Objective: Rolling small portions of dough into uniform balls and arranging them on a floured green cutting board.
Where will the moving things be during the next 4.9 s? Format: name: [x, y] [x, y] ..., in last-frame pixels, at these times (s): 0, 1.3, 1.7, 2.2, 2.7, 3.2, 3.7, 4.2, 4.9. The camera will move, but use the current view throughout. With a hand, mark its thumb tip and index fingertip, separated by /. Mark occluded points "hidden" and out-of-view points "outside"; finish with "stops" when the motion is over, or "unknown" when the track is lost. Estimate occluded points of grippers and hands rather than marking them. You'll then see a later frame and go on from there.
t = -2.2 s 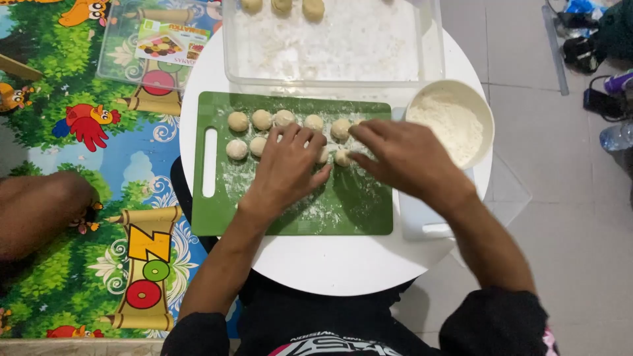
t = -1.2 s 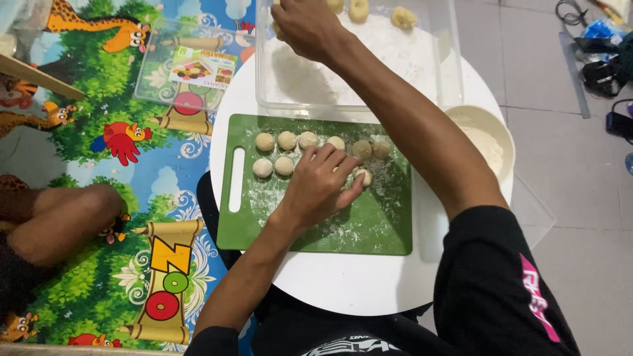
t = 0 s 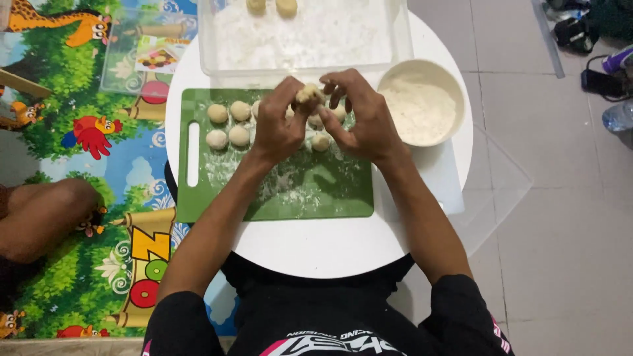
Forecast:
pale yellow dough portion: [309, 95] [297, 88] [318, 101] [321, 90] [291, 84] [314, 105] [311, 103] [308, 103] [297, 86]
left hand: [316, 97]/[315, 105] [299, 87]/[311, 86] [321, 106]/[330, 98] [324, 100]/[326, 101] [298, 83]/[309, 84] [315, 103]/[326, 110] [319, 104]/[329, 111] [309, 96]/[323, 113] [299, 89]/[313, 112]
right hand: [319, 112]/[323, 80] [320, 101]/[317, 77] [323, 99]/[326, 87] [334, 86]/[335, 81] [310, 109]/[304, 84] [320, 105]/[319, 96] [324, 103]/[334, 100] [317, 110]/[321, 98] [308, 115]/[309, 95]

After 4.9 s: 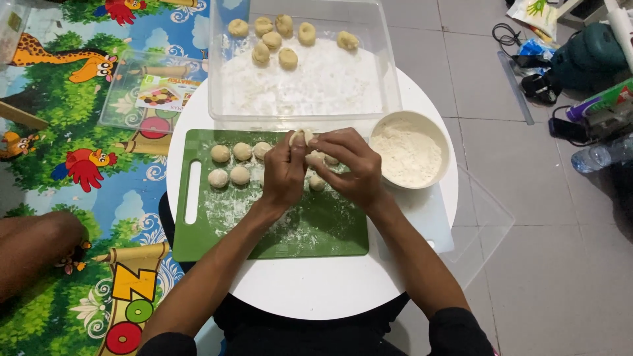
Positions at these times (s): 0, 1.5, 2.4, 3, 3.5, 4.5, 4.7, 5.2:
pale yellow dough portion: [303, 138] [322, 140] [298, 134] [307, 147] [311, 149] [311, 154] [313, 153] [301, 156]
left hand: [300, 136]/[312, 156] [317, 145]/[323, 167] [298, 136]/[317, 154] [307, 138]/[317, 168] [306, 148]/[311, 175] [300, 136]/[304, 161] [309, 139]/[309, 160] [302, 126]/[310, 140]
right hand: [308, 160]/[310, 142] [324, 141]/[328, 138] [319, 152]/[304, 127] [326, 148]/[330, 151] [311, 155]/[328, 172] [305, 162]/[322, 182] [308, 160]/[324, 183] [297, 169]/[300, 142]

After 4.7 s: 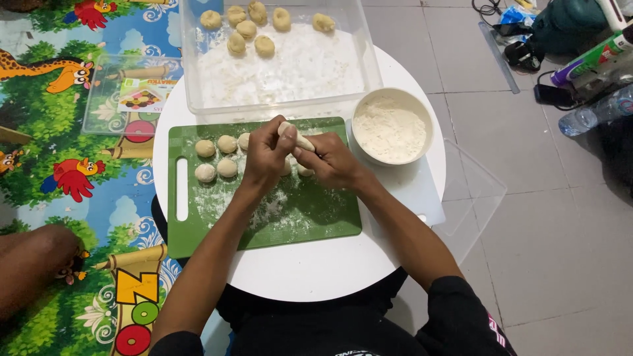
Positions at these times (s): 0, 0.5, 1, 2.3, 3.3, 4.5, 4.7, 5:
left hand: [291, 124]/[294, 145] [283, 111]/[292, 125] [288, 124]/[300, 141] [292, 132]/[299, 151] [293, 126]/[301, 147] [295, 132]/[298, 151] [296, 129]/[303, 145] [289, 124]/[295, 152]
right hand: [291, 144]/[310, 166] [282, 155]/[281, 127] [291, 142]/[289, 135] [300, 135]/[311, 160] [297, 135]/[308, 153] [301, 137]/[305, 142] [308, 129]/[307, 145] [293, 152]/[301, 139]

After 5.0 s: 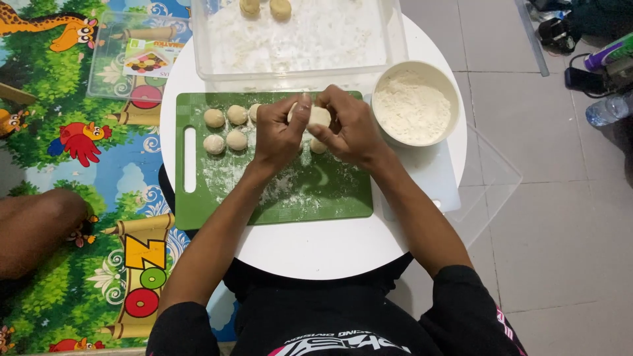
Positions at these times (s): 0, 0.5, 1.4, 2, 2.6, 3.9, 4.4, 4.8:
pale yellow dough portion: [313, 116] [308, 111] [305, 105] [306, 109] [312, 112] [310, 116] [309, 110] [307, 103]
left hand: [305, 96]/[309, 127] [309, 99]/[311, 130] [301, 93]/[302, 128] [312, 102]/[313, 129] [303, 98]/[303, 133] [298, 96]/[306, 130] [303, 90]/[307, 125] [313, 95]/[318, 105]
right hand: [307, 126]/[316, 114] [314, 114]/[320, 127] [314, 107]/[315, 126] [313, 108]/[313, 126] [327, 105]/[321, 123] [305, 121]/[307, 118] [309, 112]/[310, 112] [310, 109]/[307, 96]

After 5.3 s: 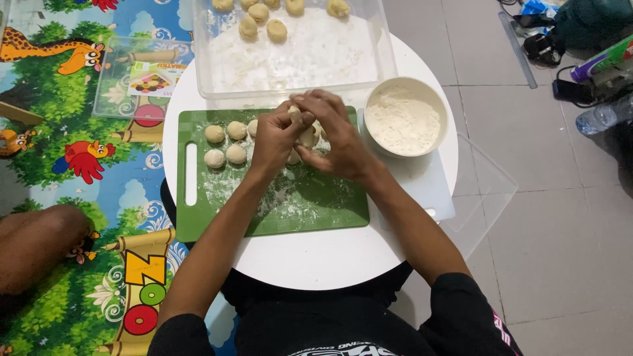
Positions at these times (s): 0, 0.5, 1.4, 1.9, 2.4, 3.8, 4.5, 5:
left hand: [313, 115]/[313, 136] [309, 108]/[314, 145] [301, 110]/[325, 123] [296, 108]/[318, 127] [299, 106]/[327, 120] [316, 119]/[324, 117] [311, 118]/[326, 129] [298, 109]/[322, 122]
right hand: [295, 142]/[297, 98] [297, 158]/[292, 111] [296, 133]/[301, 107] [304, 129]/[308, 109] [312, 127]/[326, 131] [300, 124]/[305, 112] [301, 126]/[307, 109] [301, 127]/[300, 109]

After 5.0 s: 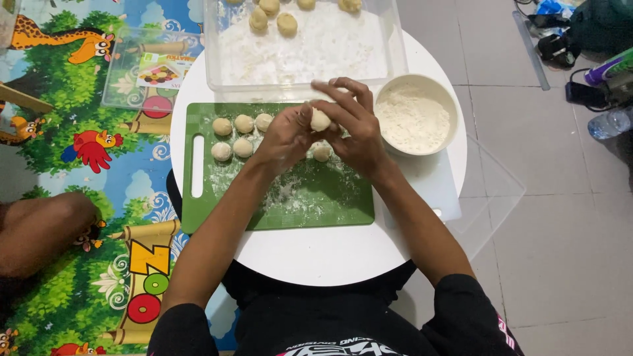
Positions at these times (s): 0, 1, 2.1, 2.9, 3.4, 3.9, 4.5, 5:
left hand: [309, 102]/[332, 116] [323, 105]/[340, 118] [322, 99]/[336, 126] [322, 103]/[331, 130] [330, 108]/[336, 137] [341, 119]/[336, 120] [338, 113]/[334, 125] [332, 109]/[341, 118]
right hand: [311, 120]/[311, 101] [308, 132]/[308, 95] [307, 127]/[317, 74] [303, 134]/[305, 95] [310, 121]/[311, 94] [316, 116]/[315, 105] [312, 118]/[307, 103] [312, 119]/[308, 101]

